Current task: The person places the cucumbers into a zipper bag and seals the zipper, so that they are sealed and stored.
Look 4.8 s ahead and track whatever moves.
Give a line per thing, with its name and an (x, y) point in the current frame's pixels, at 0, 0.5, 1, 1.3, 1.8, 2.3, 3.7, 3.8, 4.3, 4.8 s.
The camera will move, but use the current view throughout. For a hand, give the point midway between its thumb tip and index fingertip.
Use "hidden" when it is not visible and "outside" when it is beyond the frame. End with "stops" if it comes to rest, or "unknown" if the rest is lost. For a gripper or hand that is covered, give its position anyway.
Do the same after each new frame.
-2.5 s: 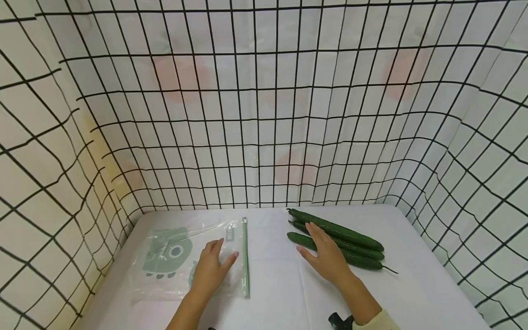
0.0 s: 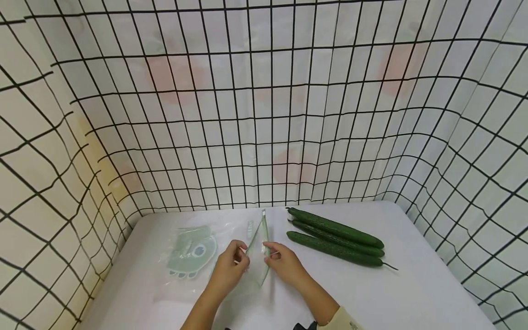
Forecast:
left hand: (250, 253) (249, 255) (237, 255) (230, 246) (230, 238) (230, 246) stops
right hand: (266, 250) (268, 248) (267, 253) (268, 257) (267, 247) (280, 242) (333, 227) (335, 226) (346, 225) (354, 231)

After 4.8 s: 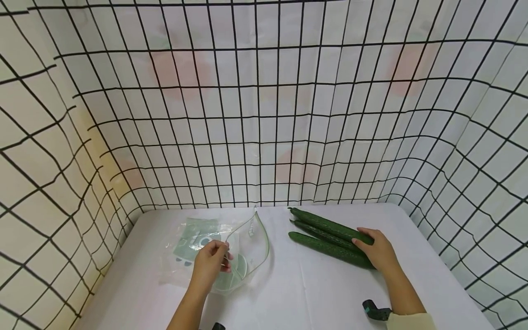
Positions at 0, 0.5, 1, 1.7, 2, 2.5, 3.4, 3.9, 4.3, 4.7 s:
dark green cucumber: (332, 226) (332, 226) (332, 226) (325, 225) (320, 229) (304, 241) (291, 249) (288, 253) (283, 252) (277, 246)
left hand: (233, 246) (234, 245) (236, 244) (235, 244) (235, 245) (238, 244) (240, 243) (240, 242) (245, 244) (249, 247)
right hand: (357, 233) (358, 235) (357, 233) (353, 234) (349, 238) (335, 244) (320, 248) (315, 253) (309, 251) (301, 246)

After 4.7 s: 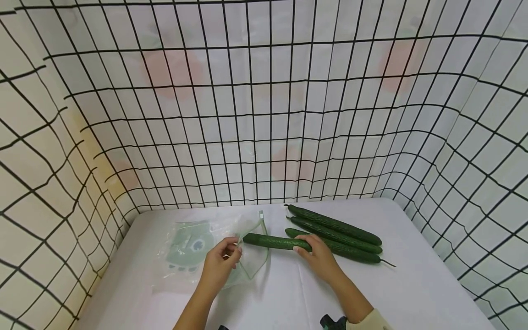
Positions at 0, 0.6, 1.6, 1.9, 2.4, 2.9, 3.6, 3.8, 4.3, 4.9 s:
dark green cucumber: (274, 242) (264, 237) (254, 234) (252, 234) (250, 234) (249, 232) (242, 233) (238, 234) (236, 237) (231, 235)
right hand: (297, 242) (289, 238) (279, 234) (278, 233) (278, 233) (277, 231) (272, 232) stops

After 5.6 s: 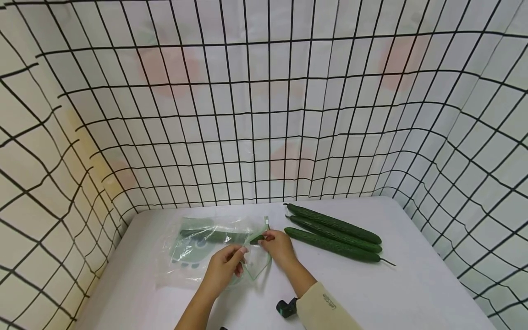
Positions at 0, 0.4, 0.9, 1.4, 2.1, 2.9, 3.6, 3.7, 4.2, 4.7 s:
right hand: (264, 238) (266, 237) (275, 231) (288, 228) (308, 227) (329, 229) (347, 231) (349, 231) (359, 236) (361, 245)

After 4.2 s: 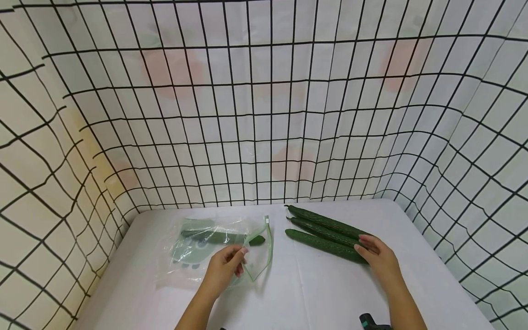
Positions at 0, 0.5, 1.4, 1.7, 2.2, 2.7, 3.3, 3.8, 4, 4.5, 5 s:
dark green cucumber with thin stem: (332, 247) (332, 247) (332, 247) (332, 246) (333, 242) (335, 238) (330, 238) (319, 246) (316, 248) (307, 254) (298, 255)
right hand: (360, 238) (362, 248) (359, 254) (359, 253) (360, 250) (363, 246) (358, 246) (349, 247) (346, 249) (337, 253) (326, 254)

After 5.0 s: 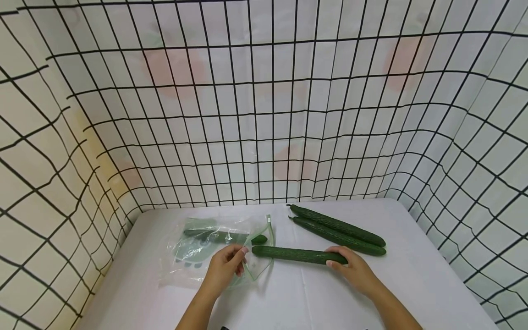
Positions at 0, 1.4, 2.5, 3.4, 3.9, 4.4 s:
dark green cucumber with thin stem: (300, 255) (276, 252) (270, 250) (256, 247) (247, 247) (240, 247)
right hand: (329, 253) (305, 251) (300, 247) (291, 246) (286, 246) (280, 246)

